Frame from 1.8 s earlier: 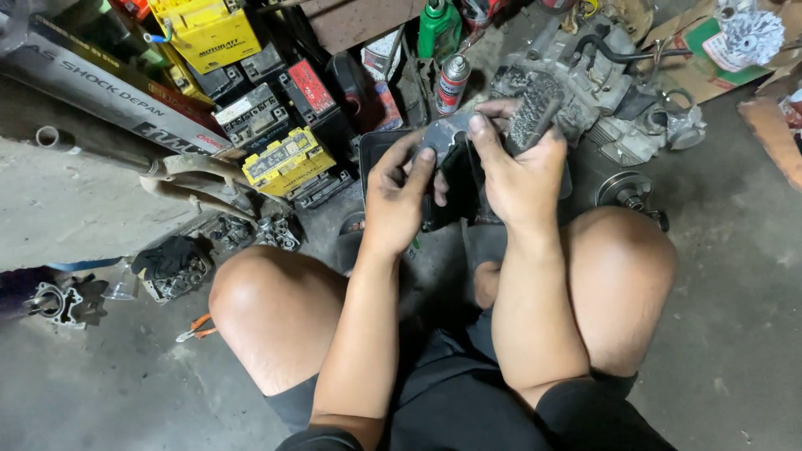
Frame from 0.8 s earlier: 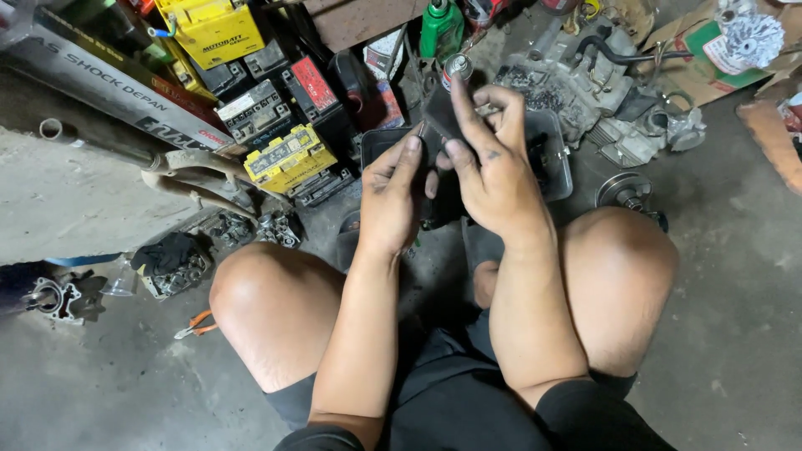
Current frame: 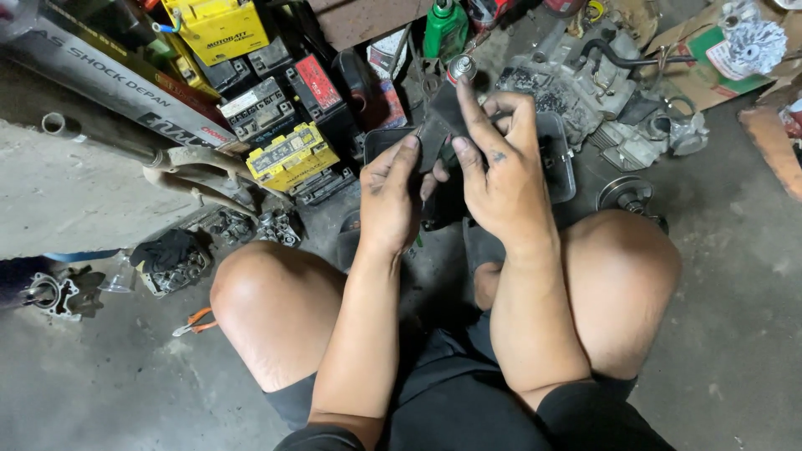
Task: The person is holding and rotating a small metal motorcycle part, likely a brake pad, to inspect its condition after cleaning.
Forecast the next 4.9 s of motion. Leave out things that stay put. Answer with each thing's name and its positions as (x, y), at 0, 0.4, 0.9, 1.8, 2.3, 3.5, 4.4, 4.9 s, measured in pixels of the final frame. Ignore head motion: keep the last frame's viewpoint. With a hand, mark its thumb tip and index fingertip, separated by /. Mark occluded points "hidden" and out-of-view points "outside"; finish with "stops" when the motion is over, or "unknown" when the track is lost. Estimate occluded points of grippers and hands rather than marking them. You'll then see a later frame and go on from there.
grey metal brake pad: (429, 138) (424, 150) (415, 164) (419, 163) (415, 162) (427, 145) (422, 172) (415, 166)
dark wire brush: (456, 115) (443, 130) (437, 138) (434, 133) (434, 138) (454, 120) (432, 138) (434, 139)
left hand: (413, 140)/(443, 143) (415, 139)/(434, 157) (400, 145)/(425, 176) (405, 147)/(447, 154) (391, 144)/(433, 179) (399, 143)/(447, 173) (404, 148)/(429, 202) (391, 146)/(439, 171)
right hand: (461, 137)/(459, 87) (452, 152)/(447, 98) (449, 162)/(437, 112) (441, 156)/(439, 102) (447, 156)/(439, 105) (463, 142)/(460, 91) (444, 166)/(437, 111) (452, 161)/(441, 105)

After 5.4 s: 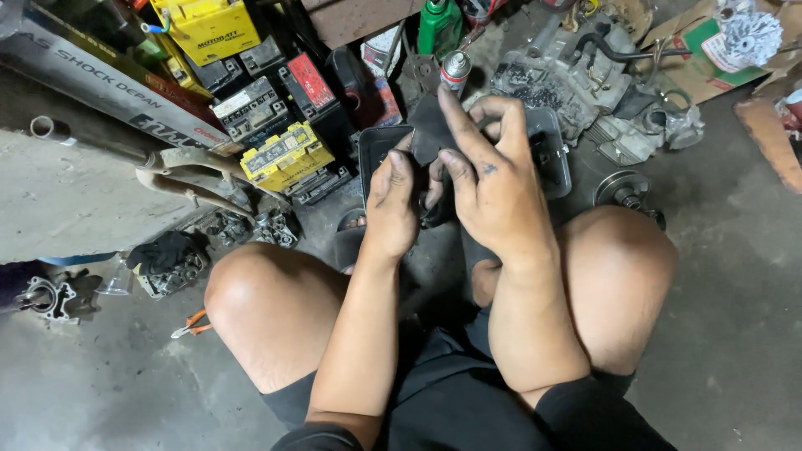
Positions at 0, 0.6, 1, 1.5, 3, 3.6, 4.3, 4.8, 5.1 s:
grey metal brake pad: (420, 160) (432, 146) (432, 150) (418, 170) (420, 148) (390, 147) (398, 148) (405, 148) (405, 153)
dark wire brush: (436, 129) (457, 115) (448, 120) (426, 145) (515, 124) (432, 123) (435, 134) (429, 128) (422, 131)
left hand: (397, 151)/(445, 133) (411, 154)/(441, 136) (415, 158)/(445, 136) (398, 155)/(424, 183) (430, 152)/(426, 151) (407, 143)/(410, 150) (417, 147)/(418, 154) (425, 149)/(427, 147) (430, 153)/(431, 148)
right hand: (447, 147)/(444, 92) (466, 142)/(469, 85) (457, 149)/(456, 91) (442, 168)/(428, 116) (470, 132)/(470, 130) (438, 150)/(440, 90) (457, 155)/(436, 100) (450, 151)/(431, 98) (443, 151)/(424, 101)

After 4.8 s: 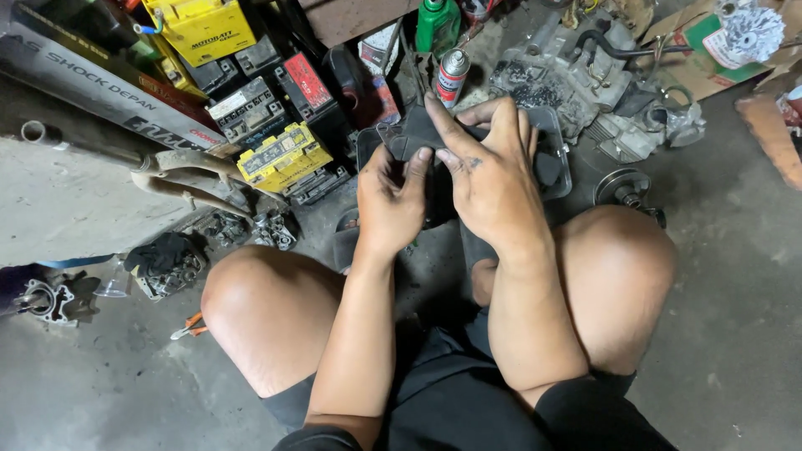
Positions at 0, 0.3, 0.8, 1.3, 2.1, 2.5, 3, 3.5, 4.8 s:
grey metal brake pad: (402, 150) (403, 155) (397, 143) (402, 150) (407, 141) (410, 138) (417, 159) (427, 160) (414, 149)
dark wire brush: (426, 130) (419, 133) (430, 130) (420, 130) (438, 126) (447, 124) (424, 128) (433, 132) (433, 124)
left hand: (423, 151)/(425, 149) (428, 155)/(429, 149) (413, 145)/(414, 132) (424, 150)/(422, 133) (428, 143)/(428, 128) (426, 140)/(429, 133) (440, 151)/(441, 141) (444, 161)/(448, 152) (420, 148)/(432, 149)
right hand: (448, 153)/(428, 100) (441, 153)/(421, 103) (450, 149)/(430, 101) (443, 147)/(421, 98) (460, 145)/(439, 96) (469, 147)/(449, 97) (449, 146)/(424, 96) (456, 148)/(434, 101) (448, 139)/(437, 93)

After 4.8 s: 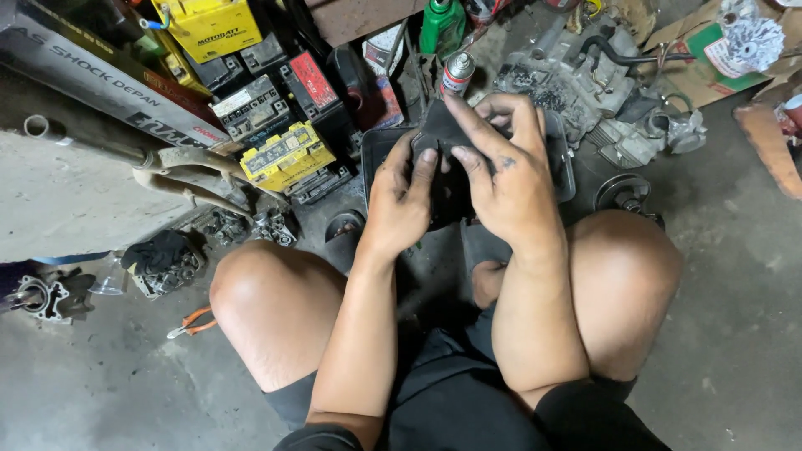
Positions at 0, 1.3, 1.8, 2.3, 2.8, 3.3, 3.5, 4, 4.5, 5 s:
grey metal brake pad: (424, 150) (425, 150) (427, 152) (394, 144) (399, 166) (389, 158) (415, 162) (420, 149) (416, 141) (422, 141)
dark wire brush: (445, 127) (440, 130) (436, 128) (517, 111) (487, 140) (446, 148) (489, 138) (443, 125) (441, 122) (437, 110)
left hand: (430, 150)/(442, 151) (429, 150)/(439, 154) (427, 146)/(435, 148) (396, 143)/(405, 139) (391, 154)/(405, 132) (365, 142)/(375, 119) (405, 160)/(406, 159) (416, 160)/(415, 151) (410, 152)/(408, 146) (419, 151)/(417, 144)
right hand: (460, 141)/(450, 95) (464, 145)/(443, 99) (453, 149)/(439, 97) (508, 111)/(534, 77) (500, 119)/(496, 100) (425, 170)/(436, 126) (458, 144)/(481, 95) (445, 138)/(452, 82) (447, 146)/(446, 96) (446, 124)/(446, 71)

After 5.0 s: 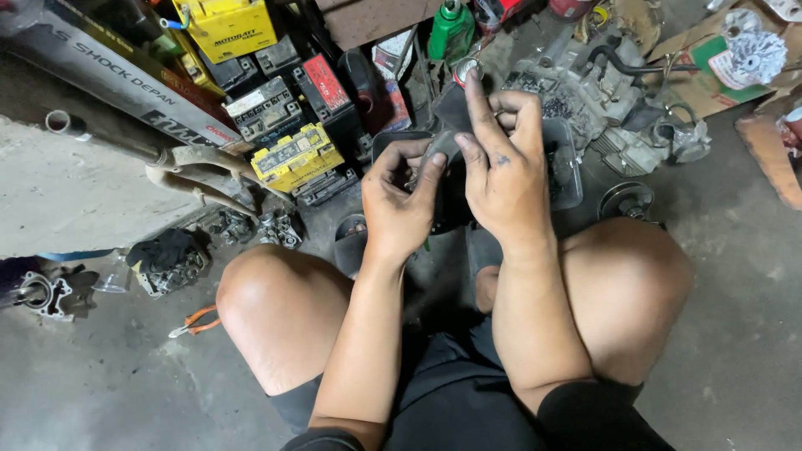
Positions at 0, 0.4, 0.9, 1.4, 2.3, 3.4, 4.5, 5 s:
grey metal brake pad: (441, 145) (436, 134) (462, 141) (462, 144) (464, 156) (468, 151) (445, 136) (432, 134)
dark wire brush: (459, 115) (459, 111) (479, 111) (494, 124) (482, 134) (492, 126) (479, 135) (471, 151)
left hand: (438, 155)/(436, 149) (429, 142)/(427, 138) (460, 150)/(456, 146) (458, 149)/(456, 144) (468, 159)/(469, 154) (465, 163)/(461, 155) (450, 147)/(435, 148) (438, 144)/(424, 146)
right hand: (466, 130)/(470, 78) (465, 128)/(470, 78) (489, 127)/(492, 74) (505, 137)/(502, 87) (494, 152)/(489, 97) (497, 144)/(512, 89) (474, 150)/(486, 96) (468, 164)/(469, 116)

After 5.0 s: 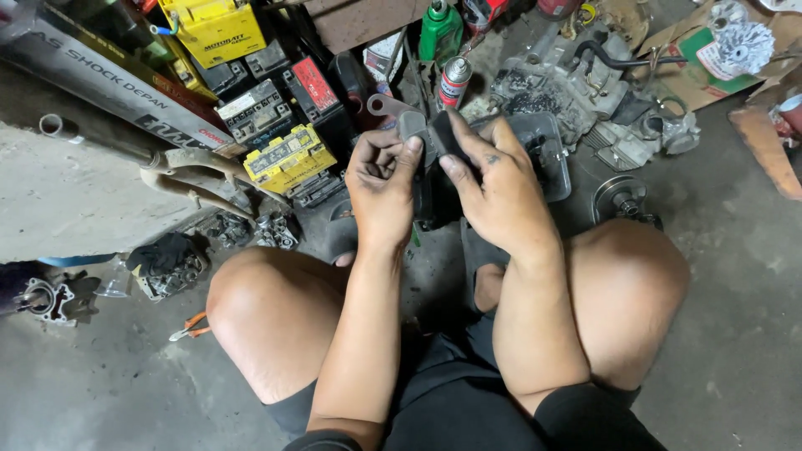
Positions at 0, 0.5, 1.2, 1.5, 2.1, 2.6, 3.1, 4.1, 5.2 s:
grey metal brake pad: (411, 128) (426, 131) (421, 129) (417, 128) (409, 128) (417, 129) (414, 127) (384, 127) (405, 128)
dark wire brush: (449, 143) (457, 127) (453, 128) (448, 135) (444, 150) (447, 142) (444, 139) (430, 147) (450, 142)
left hand: (417, 137)/(404, 140) (431, 143)/(418, 143) (426, 141)/(411, 140) (418, 138)/(406, 139) (411, 138)/(402, 140) (419, 139)/(405, 141) (416, 138)/(404, 139) (388, 133)/(376, 141) (410, 139)/(393, 146)
right hand: (446, 156)/(445, 108) (454, 141)/(461, 91) (454, 140)/(458, 91) (449, 148)/(453, 103) (449, 163)/(446, 119) (448, 151)/(452, 106) (446, 148)/(452, 101) (432, 151)/(441, 112) (445, 148)/(457, 105)

